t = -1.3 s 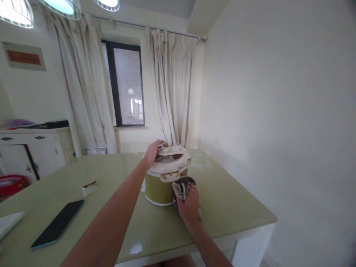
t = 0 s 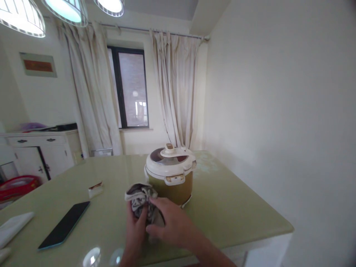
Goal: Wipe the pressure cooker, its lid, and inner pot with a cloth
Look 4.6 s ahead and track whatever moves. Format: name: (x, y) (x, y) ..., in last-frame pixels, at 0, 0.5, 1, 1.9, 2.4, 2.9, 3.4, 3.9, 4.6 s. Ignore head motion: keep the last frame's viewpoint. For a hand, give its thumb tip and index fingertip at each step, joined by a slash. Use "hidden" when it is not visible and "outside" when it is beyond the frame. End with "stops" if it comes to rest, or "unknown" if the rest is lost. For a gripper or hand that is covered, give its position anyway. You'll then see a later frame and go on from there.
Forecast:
patterned grey and cream cloth: (144, 202) (173, 170) (172, 209) (151, 189) (159, 162) (168, 163) (171, 166) (155, 181) (134, 198)
gold and white pressure cooker: (170, 179) (170, 179) (170, 179) (170, 179) (170, 179) (170, 179) (170, 179) (169, 181) (161, 181)
left hand: (146, 203)/(137, 194) (169, 181)/(171, 168) (172, 215)/(172, 205) (151, 193)/(150, 183) (167, 163)/(167, 154) (195, 171)/(191, 161) (173, 169)/(174, 158) unknown
right hand: (147, 221)/(147, 199) (161, 144)/(162, 147) (160, 148)/(162, 146) (161, 148)/(161, 147) (163, 139)/(160, 143) (162, 143)/(166, 148) (163, 148)/(166, 146) (164, 148)/(163, 148) (155, 150)/(160, 149)

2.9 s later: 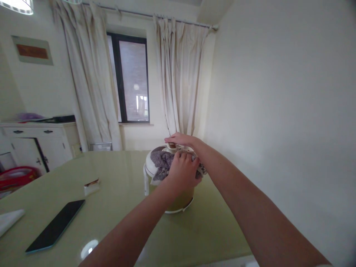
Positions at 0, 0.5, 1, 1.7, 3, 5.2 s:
patterned grey and cream cloth: (170, 163) (173, 167) (154, 181) (132, 198) (184, 201) hidden
gold and white pressure cooker: (170, 180) (170, 180) (170, 182) (161, 182) (173, 185) (179, 190)
left hand: (199, 174)/(195, 162) (175, 170)/(176, 157) unknown
right hand: (164, 141)/(168, 146) (164, 146)/(167, 144) (165, 146)/(165, 145) (155, 148)/(161, 147) (167, 147)/(164, 151) (163, 150)/(168, 149)

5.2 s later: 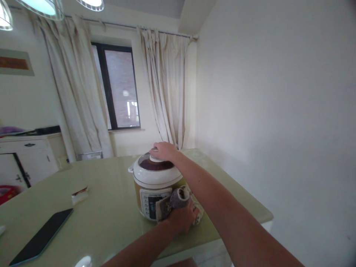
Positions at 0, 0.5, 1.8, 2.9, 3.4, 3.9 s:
patterned grey and cream cloth: hidden (158, 178) (152, 205) (162, 192) (174, 171) (178, 153)
right hand: (149, 152)/(155, 151) (149, 148)/(150, 150) (151, 145)/(154, 151) (162, 137)/(158, 140) (157, 184)/(179, 164) (177, 152)/(177, 142)

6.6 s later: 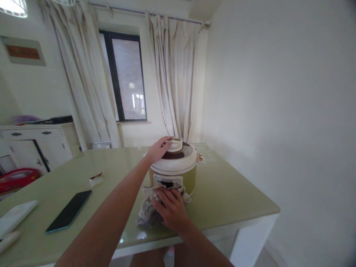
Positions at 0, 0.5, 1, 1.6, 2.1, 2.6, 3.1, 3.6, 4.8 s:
patterned grey and cream cloth: (157, 206) (165, 193) (199, 154) (169, 201) (162, 207) (184, 185) (184, 196) (158, 206) (199, 186)
right hand: (159, 208)/(152, 199) (171, 193)/(172, 174) (200, 154)/(198, 151) (175, 201)/(184, 183) (162, 209)/(159, 207) (188, 186)/(195, 173) (187, 185)/(187, 178) (153, 206)/(151, 203) (195, 186)/(194, 181)

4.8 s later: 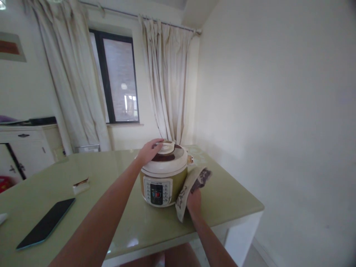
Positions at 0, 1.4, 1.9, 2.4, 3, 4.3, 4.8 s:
patterned grey and cream cloth: (190, 188) (151, 198) (178, 197) (169, 198) (149, 213) (164, 199) (194, 176)
right hand: (186, 188)/(186, 183) (136, 202)/(134, 194) (185, 184)/(186, 175) (171, 201)/(179, 187) (151, 216)/(146, 212) (178, 187)/(179, 176) (194, 164)/(189, 165)

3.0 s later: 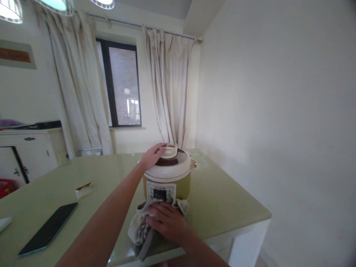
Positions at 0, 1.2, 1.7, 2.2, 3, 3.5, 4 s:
patterned grey and cream cloth: (151, 220) (167, 205) (197, 181) (188, 181) (166, 180) (143, 158) (141, 158)
left hand: (164, 147)/(166, 144) (165, 145)/(167, 144) (164, 145)/(167, 144) (158, 141)/(159, 137) (164, 168)/(161, 150) (144, 156)/(142, 150) (145, 157)/(142, 151)
right hand: (153, 223)/(148, 219) (181, 193)/(182, 181) (197, 169)/(192, 170) unknown

